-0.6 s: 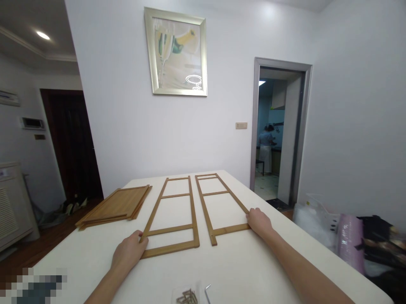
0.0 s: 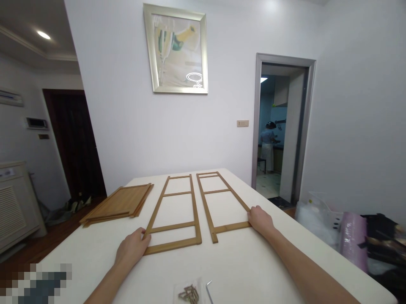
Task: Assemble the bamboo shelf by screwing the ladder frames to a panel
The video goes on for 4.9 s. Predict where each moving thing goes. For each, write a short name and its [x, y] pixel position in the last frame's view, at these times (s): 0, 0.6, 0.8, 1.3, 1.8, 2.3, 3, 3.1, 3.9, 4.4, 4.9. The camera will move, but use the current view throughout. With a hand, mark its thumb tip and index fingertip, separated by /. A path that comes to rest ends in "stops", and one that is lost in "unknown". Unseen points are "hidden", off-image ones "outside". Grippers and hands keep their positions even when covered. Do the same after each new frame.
bamboo ladder frame: [218, 195] [218, 195] [218, 195] [218, 195] [225, 191] [216, 189] [197, 196] [198, 193] [203, 200] [199, 204] [196, 201]
left hand: [148, 233]/[145, 234] [148, 233]/[146, 235] [148, 233]/[145, 234] [148, 233]/[145, 235] [165, 226]/[163, 223] [202, 244]/[200, 249] [197, 238]/[200, 240] [190, 234]/[193, 237] [139, 215]/[141, 218] [142, 214]/[147, 213] [180, 227]/[183, 230]
right hand: [251, 211]/[252, 214] [250, 211]/[252, 214] [250, 211]/[251, 213] [251, 212]/[252, 214] [252, 205]/[254, 210] [235, 205]/[236, 206] [204, 222]/[205, 228] [209, 218]/[211, 219] [244, 211]/[246, 212] [229, 216]/[236, 219] [227, 221]/[224, 221]

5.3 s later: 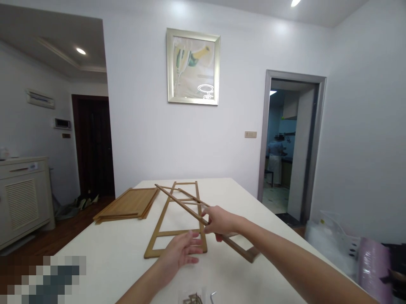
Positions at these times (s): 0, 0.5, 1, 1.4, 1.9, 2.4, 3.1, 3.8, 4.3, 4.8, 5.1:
bamboo ladder frame: [193, 206] [190, 203] [192, 201] [194, 198] [199, 196] [227, 196] [228, 199] stops
bamboo ladder frame: [182, 205] [182, 205] [182, 205] [182, 205] [182, 205] [182, 205] [182, 205] [187, 194] stops
left hand: [193, 229]/[200, 234] [217, 237]/[216, 225] [206, 220]/[207, 231] [206, 208]/[206, 217] [214, 214]/[214, 219] [175, 230]/[174, 232] [153, 233]/[150, 239] [172, 201]/[171, 205] [201, 202]/[193, 199] [196, 202]/[189, 201] [194, 202]/[187, 202]
right hand: [204, 231]/[202, 222] [183, 193]/[186, 196] [210, 203]/[213, 208] [214, 224]/[214, 233] [223, 225]/[229, 230] [251, 221]/[254, 226] [259, 221]/[259, 224] [198, 241]/[198, 224] [193, 249]/[194, 252] stops

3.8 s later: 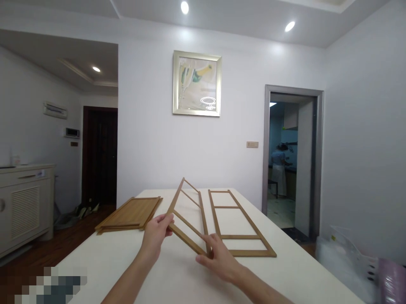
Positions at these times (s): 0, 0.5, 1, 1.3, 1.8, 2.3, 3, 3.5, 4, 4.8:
bamboo ladder frame: [229, 212] [229, 212] [229, 212] [229, 212] [229, 212] [229, 212] [229, 212] [232, 211] [241, 212] [241, 212]
bamboo ladder frame: [189, 204] [196, 204] [194, 204] [193, 203] [184, 207] [183, 212] stops
left hand: [175, 212]/[173, 216] [203, 213]/[195, 210] [198, 213]/[191, 213] [197, 213]/[189, 213] [168, 229]/[160, 223] [153, 251]/[151, 242] [154, 253]/[155, 252] [170, 264]/[177, 264] [174, 269]/[181, 268] [143, 234]/[141, 231]
right hand: [200, 256]/[200, 237] [194, 265]/[195, 268] [192, 267]/[195, 268] [192, 267]/[194, 268] [195, 262]/[197, 262] [224, 241]/[223, 238] [218, 250]/[224, 252] [232, 244]/[234, 244] [237, 243]/[240, 248] [241, 242]/[240, 243]

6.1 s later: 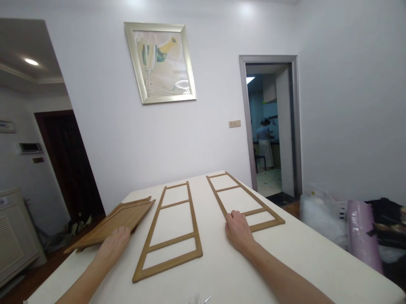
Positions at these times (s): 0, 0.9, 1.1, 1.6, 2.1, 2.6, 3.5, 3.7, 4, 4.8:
bamboo shelf panel: [119, 221] [196, 219] [194, 223] [180, 227] [176, 232] [173, 233] [174, 202] [178, 197] [177, 200] [163, 200]
left hand: [122, 235]/[127, 236] [169, 251]/[180, 240] [164, 254]/[173, 242] [144, 260]/[151, 247] [139, 255]/[143, 252] [139, 256]/[138, 262] [155, 249]/[154, 243] [169, 245]/[166, 243] [137, 233]/[146, 231] [144, 232]/[141, 225]
right hand: [230, 222]/[229, 223] [233, 204]/[235, 205] [231, 210]/[235, 205] [222, 223]/[221, 221] [216, 230]/[219, 232] [208, 234]/[216, 237] [197, 215]/[201, 214] [176, 232]/[179, 227] [191, 229]/[190, 223] [187, 213]/[192, 211]

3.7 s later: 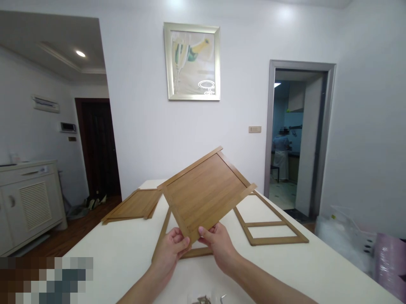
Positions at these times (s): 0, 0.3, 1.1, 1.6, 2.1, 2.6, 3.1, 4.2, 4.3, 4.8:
bamboo shelf panel: [204, 193] [203, 195] [186, 194] stops
left hand: [190, 237]/[185, 235] [161, 219]/[167, 219] [163, 219]/[160, 213] [162, 225]/[161, 217] stops
right hand: [200, 226]/[200, 222] [214, 226]/[210, 221] [207, 210]/[210, 209] [207, 215]/[208, 217] [210, 222]/[209, 223] stops

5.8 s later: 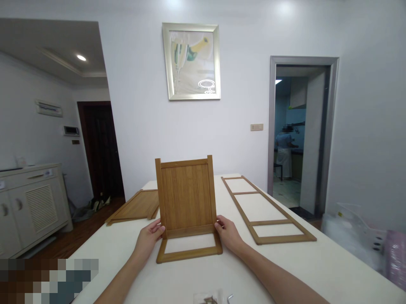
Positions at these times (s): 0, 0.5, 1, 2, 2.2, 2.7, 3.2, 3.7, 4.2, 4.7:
bamboo shelf panel: [187, 197] [187, 196] [187, 196] [207, 208] [217, 206] [241, 205] [242, 213] [241, 216] [246, 214] [250, 213]
left hand: [165, 225]/[162, 218] [165, 226]/[162, 218] [164, 226]/[161, 218] [184, 228]/[183, 228] [175, 227]/[175, 230] [167, 231]/[167, 234] [167, 233]/[168, 234] [168, 234]/[167, 233] [168, 239]/[160, 245] [165, 237]/[161, 246]
right hand: [216, 223]/[213, 223] [216, 223]/[213, 222] [216, 223]/[213, 222] [232, 218]/[235, 223] [243, 211]/[246, 215] [271, 208]/[276, 213] [269, 213]/[273, 211] [273, 219]/[274, 217] [227, 236]/[229, 226] [241, 234]/[240, 232]

